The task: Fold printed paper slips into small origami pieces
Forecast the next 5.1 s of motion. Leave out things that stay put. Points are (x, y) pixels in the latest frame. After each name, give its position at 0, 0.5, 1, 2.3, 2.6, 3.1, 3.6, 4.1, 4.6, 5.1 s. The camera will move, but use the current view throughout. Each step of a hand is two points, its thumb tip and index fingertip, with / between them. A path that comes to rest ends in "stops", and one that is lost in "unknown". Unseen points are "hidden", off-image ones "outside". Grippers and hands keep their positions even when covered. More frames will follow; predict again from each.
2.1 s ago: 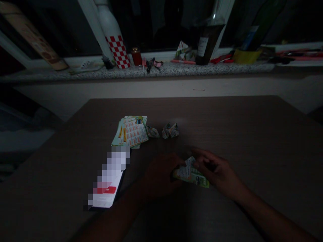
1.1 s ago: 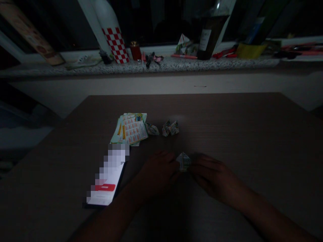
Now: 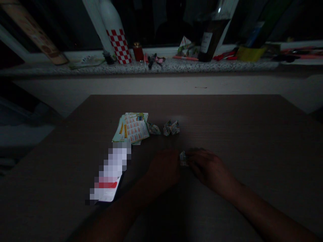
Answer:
folded printed paper slip: (184, 159) (183, 159) (185, 159) (196, 153) (193, 155) (194, 157) (198, 154) stops
left hand: (178, 162)/(178, 162) (179, 161)/(178, 161) (179, 161)/(178, 161) (186, 161)/(181, 150) (193, 162)/(186, 152) (193, 164)/(184, 154) (189, 163)/(186, 157) (191, 160)/(187, 161) (188, 160)/(181, 160) (187, 163)/(181, 151)
right hand: (190, 163)/(185, 162) (189, 163)/(185, 162) (191, 163)/(185, 162) (195, 157)/(196, 148) (193, 158)/(193, 153) (193, 160)/(195, 156) (197, 157)/(198, 153) stops

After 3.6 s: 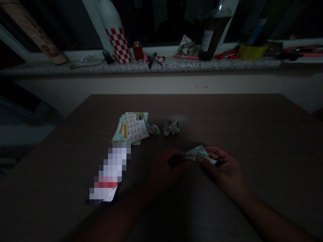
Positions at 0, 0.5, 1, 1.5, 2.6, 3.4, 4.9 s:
folded printed paper slip: (198, 154) (197, 155) (197, 154) (197, 156) (193, 153) (185, 161) (184, 163)
left hand: (189, 163)/(186, 157) (190, 160)/(187, 161) (188, 160)/(181, 160) (187, 163)/(181, 150) (187, 166)/(182, 156) (189, 162)/(187, 167) (191, 166)/(189, 168)
right hand: (197, 157)/(198, 153) (195, 159)/(197, 155) (196, 158)/(198, 155) (197, 159)/(198, 153) (206, 154)/(213, 141) (203, 156)/(203, 155) (202, 159)/(207, 178)

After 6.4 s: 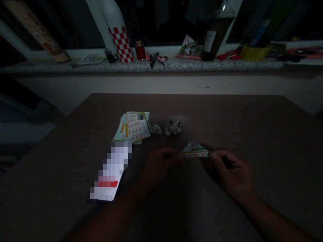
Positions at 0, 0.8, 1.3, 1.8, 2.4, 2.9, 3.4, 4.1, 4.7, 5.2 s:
folded printed paper slip: (194, 151) (191, 154) (190, 156) (192, 152) (189, 150) (189, 152) (192, 155) (202, 181) (207, 186) (194, 155)
left hand: (185, 155)/(182, 160) (178, 155)/(177, 157) (177, 154)/(175, 157) (181, 157)/(180, 153) (180, 156)/(180, 148) (180, 154)/(179, 149) (187, 162)/(185, 156) (196, 171)/(197, 168) (200, 181)/(198, 179) (185, 152)/(184, 160)
right hand: (210, 154)/(209, 160) (207, 159)/(208, 168) (206, 161)/(207, 171) (208, 157)/(209, 168) (202, 159)/(201, 161) (199, 162)/(200, 162) (199, 162)/(198, 160) (198, 173)/(197, 171) (194, 178)/(202, 177) (199, 173)/(199, 167)

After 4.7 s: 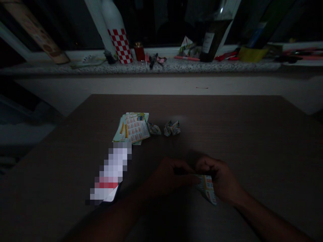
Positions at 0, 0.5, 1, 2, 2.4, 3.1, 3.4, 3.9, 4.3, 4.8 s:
folded printed paper slip: (206, 186) (193, 155) (194, 166) (193, 164) (191, 168) (191, 172) (190, 167) (190, 166) (193, 177) (191, 179)
left hand: (199, 181)/(197, 179) (184, 153)/(183, 160) (189, 170)/(195, 166) (189, 166)/(185, 158) (189, 164)/(191, 166) (191, 168)/(193, 169) (187, 163)/(187, 166) (186, 162)/(182, 165) (190, 171)/(186, 175) (191, 169)/(192, 170)
right hand: (194, 178)/(201, 177) (198, 173)/(198, 167) (202, 175)/(202, 178) (200, 167)/(199, 160) (196, 170)/(193, 164) (196, 172)/(192, 173) (194, 172)/(193, 172) (193, 168)/(194, 166) (195, 169)/(194, 168) (195, 171)/(198, 176)

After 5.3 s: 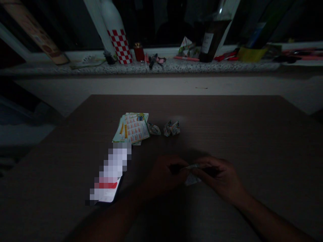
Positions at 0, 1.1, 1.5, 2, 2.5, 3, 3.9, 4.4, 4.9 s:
folded printed paper slip: (192, 175) (192, 167) (193, 175) (194, 174) (192, 170) (192, 174) (193, 163) (193, 164) (194, 166)
left hand: (190, 171)/(191, 171) (188, 162)/(190, 163) (190, 166)/(193, 169) (191, 168)/(190, 172) (188, 163)/(189, 168) (190, 166)/(188, 172) (189, 168)/(187, 161) (187, 166)/(187, 170) (184, 164)/(189, 166)
right hand: (193, 170)/(193, 166) (197, 166)/(196, 165) (195, 166)/(196, 173) (195, 166)/(196, 171) (196, 167)/(198, 174) (194, 166)/(193, 175) (204, 164)/(199, 161) (204, 165)/(201, 170) (205, 163)/(203, 168)

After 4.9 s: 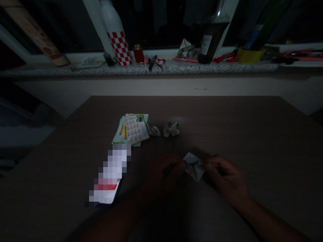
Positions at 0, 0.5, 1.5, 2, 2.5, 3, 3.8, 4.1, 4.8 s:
left hand: (184, 164)/(188, 167) (185, 163)/(188, 166) (188, 166)/(185, 160) (186, 163)/(181, 162) (187, 162)/(179, 163) (186, 161)/(177, 161) (192, 168)/(178, 164) (191, 167)/(179, 162) (186, 164)/(178, 159)
right hand: (204, 164)/(202, 169) (201, 167)/(202, 172) (196, 168)/(205, 175) (192, 170)/(198, 166) (194, 168)/(199, 162) (195, 165)/(197, 157) (198, 163)/(201, 159) (198, 162)/(201, 159) (207, 158)/(199, 154)

